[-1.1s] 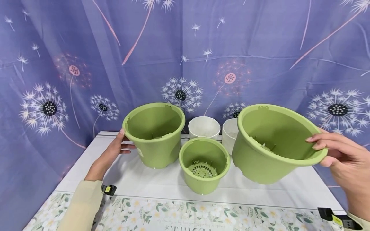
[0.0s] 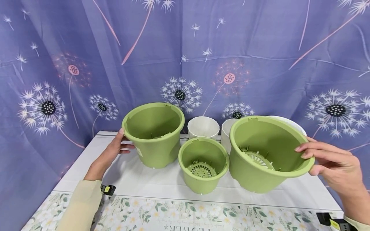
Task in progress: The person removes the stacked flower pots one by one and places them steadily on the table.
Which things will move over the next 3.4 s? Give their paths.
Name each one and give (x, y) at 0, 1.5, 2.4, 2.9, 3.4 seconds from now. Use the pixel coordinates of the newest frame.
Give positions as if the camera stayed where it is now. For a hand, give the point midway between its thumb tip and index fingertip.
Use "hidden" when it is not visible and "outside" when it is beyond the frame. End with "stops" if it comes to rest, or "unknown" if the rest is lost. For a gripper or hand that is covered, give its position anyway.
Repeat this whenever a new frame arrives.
medium green flower pot: (267, 153) (262, 161) (261, 165) stops
right hand: (311, 164) (300, 172) (296, 174) stops

